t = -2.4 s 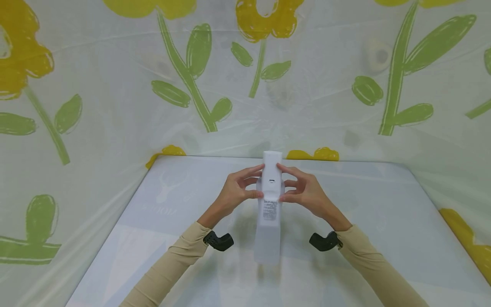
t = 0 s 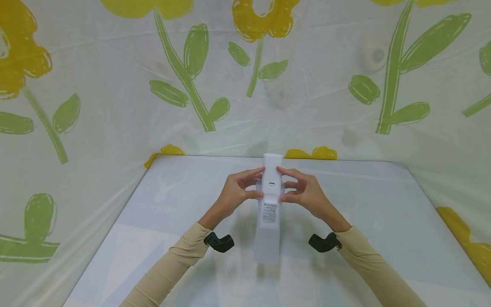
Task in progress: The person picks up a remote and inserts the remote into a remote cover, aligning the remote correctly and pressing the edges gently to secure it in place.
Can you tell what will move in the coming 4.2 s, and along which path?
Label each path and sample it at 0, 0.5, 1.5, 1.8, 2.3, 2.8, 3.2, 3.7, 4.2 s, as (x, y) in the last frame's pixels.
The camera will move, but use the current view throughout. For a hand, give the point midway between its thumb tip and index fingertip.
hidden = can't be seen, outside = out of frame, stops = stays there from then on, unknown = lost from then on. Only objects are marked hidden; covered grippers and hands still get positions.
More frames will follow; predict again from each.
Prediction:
left hand: (263, 182) (263, 182) (267, 181) (266, 181) (266, 180) (265, 181) (264, 181) (265, 183) (265, 192)

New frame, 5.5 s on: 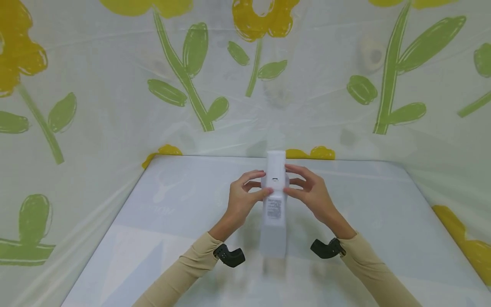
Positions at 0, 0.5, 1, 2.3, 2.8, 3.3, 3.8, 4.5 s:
right hand: (284, 179) (286, 187) (285, 191) (285, 174) (284, 177) (282, 182) (284, 192) (286, 192)

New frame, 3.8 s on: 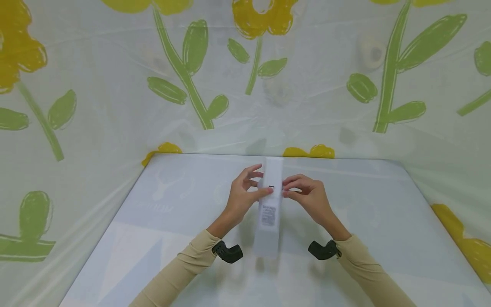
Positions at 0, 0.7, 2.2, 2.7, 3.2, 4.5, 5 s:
white remote control: (270, 200) (272, 201) (279, 204) (275, 199) (275, 202) (279, 207) (276, 203)
translucent remote cover: (268, 222) (268, 222) (277, 224) stops
left hand: (265, 177) (271, 180) (272, 187) (267, 178) (269, 178) (269, 193) (268, 183)

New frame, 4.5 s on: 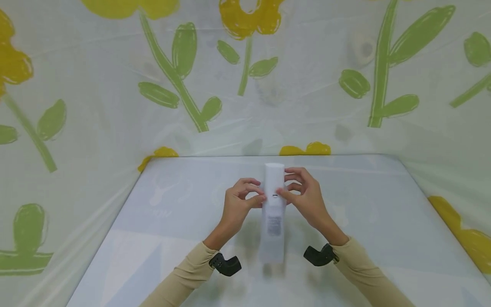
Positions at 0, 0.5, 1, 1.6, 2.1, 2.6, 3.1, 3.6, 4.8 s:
translucent remote cover: (273, 228) (272, 224) (268, 228) (270, 224) (274, 225) (271, 220) (271, 218) (274, 216) (276, 218)
left hand: (264, 194) (262, 184) (262, 185) (262, 183) (264, 188) (270, 188) (269, 184) (269, 184) (262, 188)
right hand: (279, 181) (282, 189) (283, 197) (282, 186) (283, 188) (283, 184) (282, 181) (281, 177) (279, 182)

